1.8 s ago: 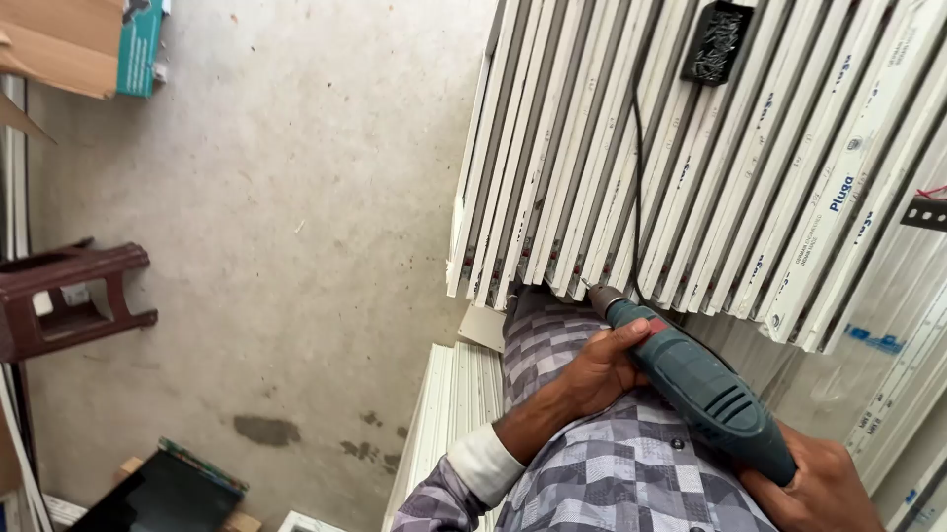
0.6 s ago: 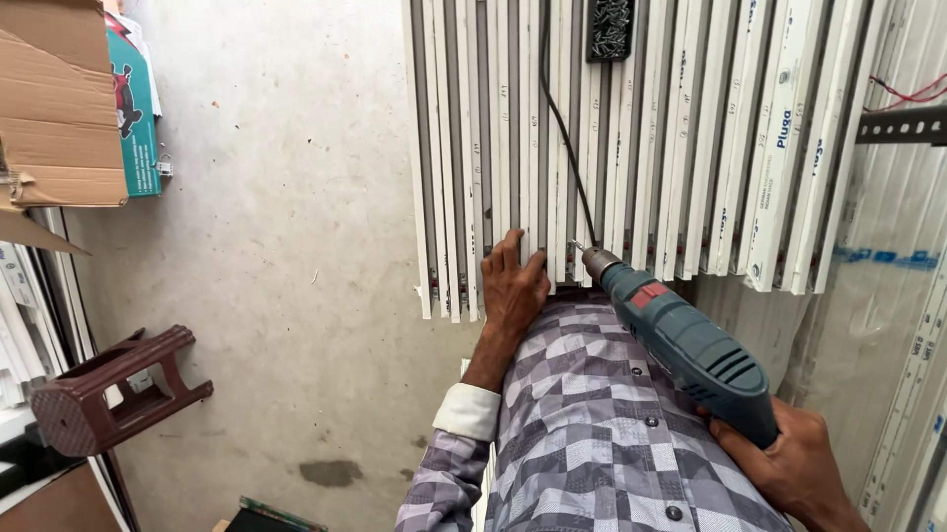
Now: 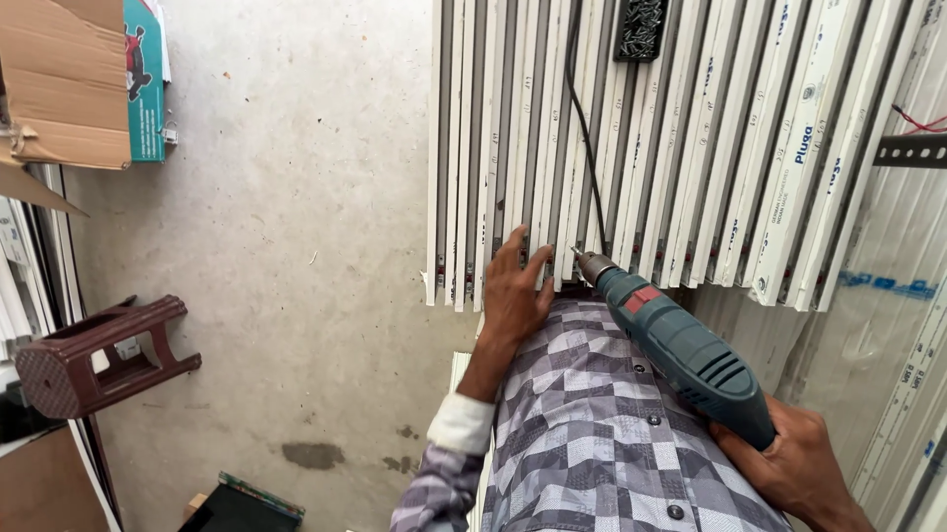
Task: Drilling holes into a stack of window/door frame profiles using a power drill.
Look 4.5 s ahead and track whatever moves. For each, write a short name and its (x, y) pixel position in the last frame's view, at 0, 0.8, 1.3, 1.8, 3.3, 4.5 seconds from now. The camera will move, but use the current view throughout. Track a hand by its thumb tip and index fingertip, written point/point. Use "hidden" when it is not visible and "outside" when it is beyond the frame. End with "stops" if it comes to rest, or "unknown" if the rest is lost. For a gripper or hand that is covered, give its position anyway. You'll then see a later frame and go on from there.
teal corded power drill: (681, 349) (662, 359) (656, 352) (656, 350) (645, 345) (643, 337)
left hand: (546, 280)/(546, 254) (588, 303)/(613, 312) (584, 301)/(611, 309) (582, 299)/(608, 305) (584, 298)/(616, 308) (581, 293)/(610, 298)
right hand: (718, 428)/(723, 406) (725, 440)/(726, 412) (721, 430)/(715, 394) (719, 429)/(720, 391) (700, 416)/(709, 385) (694, 405)/(700, 367)

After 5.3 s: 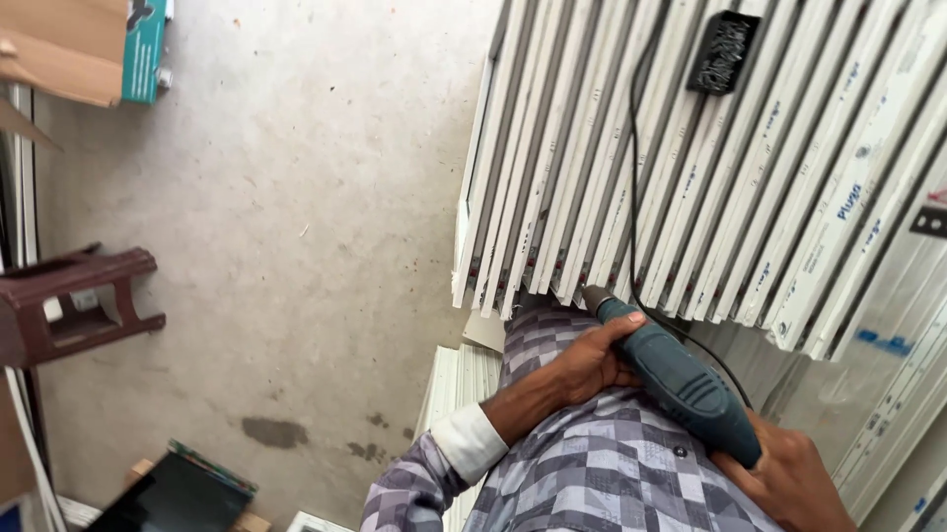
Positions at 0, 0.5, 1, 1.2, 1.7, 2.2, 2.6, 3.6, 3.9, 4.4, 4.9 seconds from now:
teal corded power drill: (679, 375) (757, 395) (767, 430) (747, 420) (742, 393) (725, 389) (697, 397) (692, 404) (703, 401) (706, 387) (696, 388)
left hand: (634, 319)/(651, 339) (629, 157)/(612, 166) (674, 79)/(670, 83) (687, 79)/(672, 87) (621, 223)/(616, 240) (618, 250)/(626, 247) (606, 260)/(608, 264) (585, 274)/(578, 277) (581, 277)/(577, 281) (573, 254)/(592, 264) (574, 265)/(581, 274)
right hand: (714, 457)/(721, 403) (742, 482)/(740, 458) (739, 509)/(741, 483) (730, 501)/(725, 489) (730, 479)/(729, 455) (725, 477)/(723, 452) (720, 486)/(725, 469) (739, 493)/(748, 463) (747, 489)/(751, 466) (732, 474)/(739, 453) (745, 477)/(744, 459)

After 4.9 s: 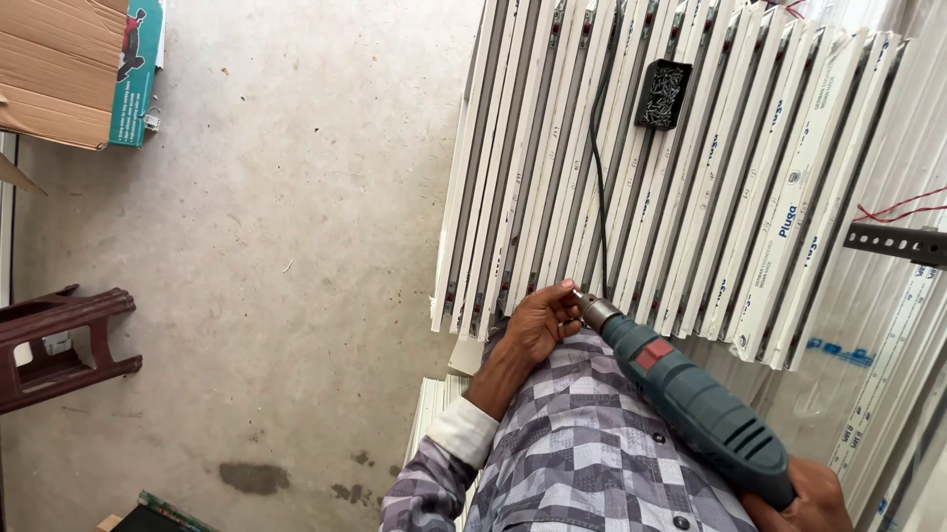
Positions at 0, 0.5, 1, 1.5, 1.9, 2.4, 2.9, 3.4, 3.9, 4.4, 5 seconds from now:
teal corded power drill: (692, 400) (678, 386) (650, 373) (651, 367) (653, 358) (647, 359) (644, 358) (691, 372) (751, 411) (726, 403) (705, 393)
left hand: (565, 281)/(572, 289) (611, 327)/(633, 337) (592, 317)/(616, 327) (591, 315)/(618, 325) (605, 306)/(630, 319) (599, 308)/(623, 321) (599, 304)/(624, 320) (626, 338)/(618, 346) (638, 105)/(638, 109) (646, 107)/(643, 115) (594, 248)/(601, 250)
right hand: (748, 490)/(744, 471) (731, 467)/(723, 429) (701, 447)/(704, 414) (705, 444)/(705, 400) (697, 428)/(706, 406) (689, 430)/(696, 398) (689, 427)/(696, 395) (711, 469)/(700, 455) (735, 494)/(735, 457) (711, 488)/(709, 462) (708, 477)/(701, 456)

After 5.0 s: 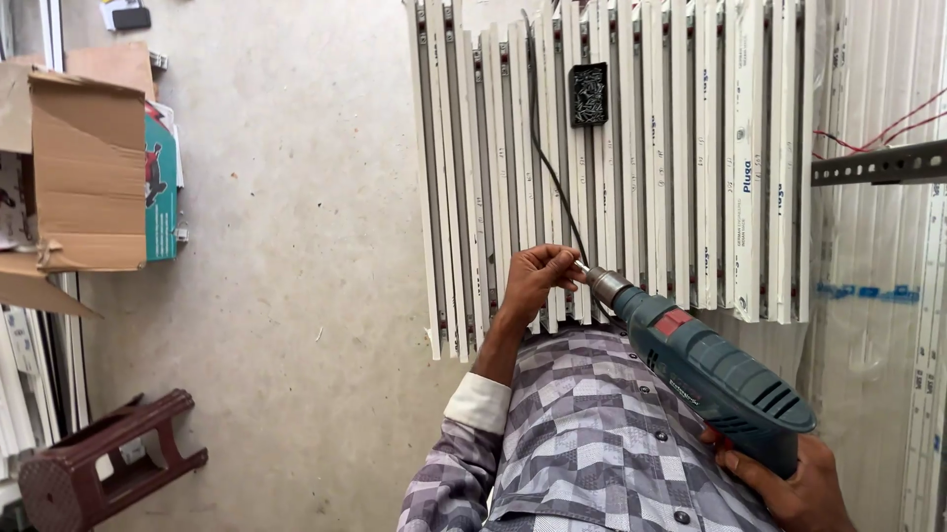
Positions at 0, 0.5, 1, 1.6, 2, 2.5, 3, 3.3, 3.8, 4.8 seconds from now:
teal corded power drill: (710, 369) (710, 378) (718, 358) (692, 365) (703, 347) (687, 357) (682, 343) (678, 348) (680, 351) (682, 362)
left hand: (566, 252)/(575, 251) (567, 273)/(561, 281) (566, 265)/(587, 273) (548, 306)/(549, 300) (548, 293)/(547, 270) (547, 286)/(545, 273) (542, 286)/(541, 262) (544, 279)/(543, 270) (547, 279)/(548, 272) (607, 331)/(614, 319)
right hand: (733, 458)/(722, 437) (752, 469)/(743, 455) (753, 452)/(742, 416) (750, 453)/(745, 431) (737, 432)/(732, 408) (723, 439)/(716, 419) (717, 431)/(711, 412) (713, 436)/(709, 415) (715, 431)/(710, 412) (735, 446)/(740, 432)

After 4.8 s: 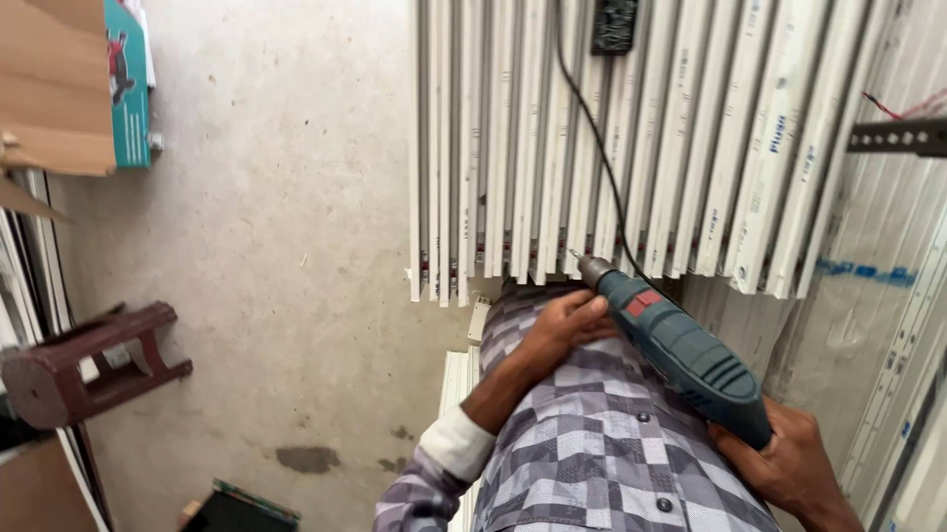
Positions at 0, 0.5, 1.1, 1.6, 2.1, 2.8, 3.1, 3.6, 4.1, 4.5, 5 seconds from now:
teal corded power drill: (678, 347) (671, 348) (661, 341) (658, 337) (660, 337) (656, 334) (654, 330) (658, 323) (653, 324) (656, 317) (658, 335)
left hand: (606, 309)/(613, 293) (614, 310)/(635, 301) (601, 304)/(627, 298) (597, 300)/(625, 297) (600, 300)/(626, 298) (596, 296)/(625, 295) (596, 291)/(635, 299) (594, 287)/(635, 294) (589, 287)/(631, 295) (588, 281)/(629, 287) (599, 294)/(626, 301)
right hand: (716, 434)/(723, 421) (725, 426)/(725, 386) (711, 416)/(719, 389) (711, 412)/(717, 385) (714, 413)/(718, 384) (706, 407)/(712, 375) (700, 404)/(712, 374) (703, 394)/(719, 368) (697, 391)/(707, 359) (707, 383)/(714, 356) (698, 419)/(694, 389)

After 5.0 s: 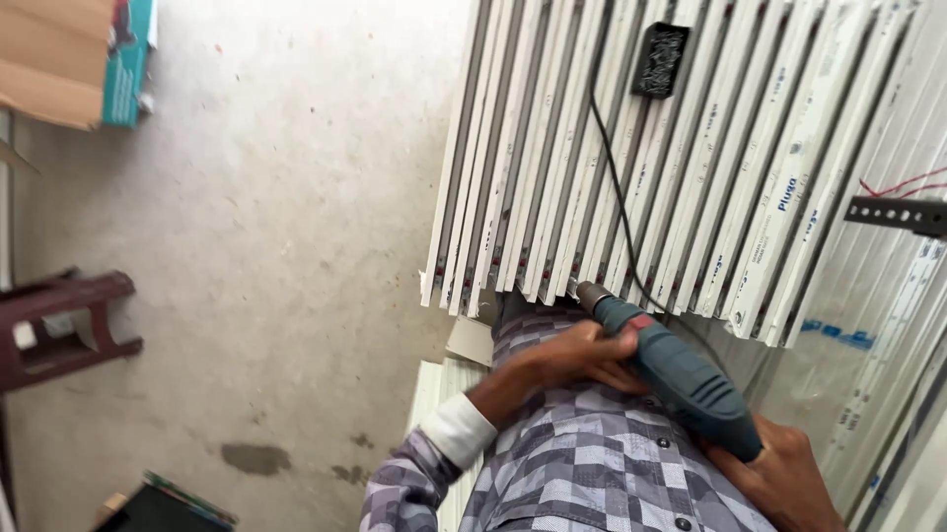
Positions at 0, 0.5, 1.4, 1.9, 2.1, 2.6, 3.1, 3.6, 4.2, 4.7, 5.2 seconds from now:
teal corded power drill: (675, 369) (711, 374) (682, 376) (692, 375) (703, 377) (686, 375) (684, 377) (680, 384) (687, 374) (666, 353) (659, 347)
left hand: (623, 324)/(644, 334) (624, 91)/(625, 93) (618, 88)/(617, 93) (630, 131)/(632, 125) (587, 220)/(599, 221) (593, 258)/(601, 259) (589, 257)/(600, 263) (584, 266)/(587, 270) (594, 276)/(614, 300) (594, 296)/(615, 308) (587, 291)/(611, 303)
right hand: (708, 458)/(706, 427) (701, 454)/(702, 439) (681, 454)/(693, 444) (690, 461)/(695, 443) (697, 462)/(700, 443) (695, 459)/(702, 444) (694, 460)/(703, 446) (698, 466)/(701, 452) (715, 462)/(718, 442) (708, 437)/(717, 406) (698, 427)/(704, 388)

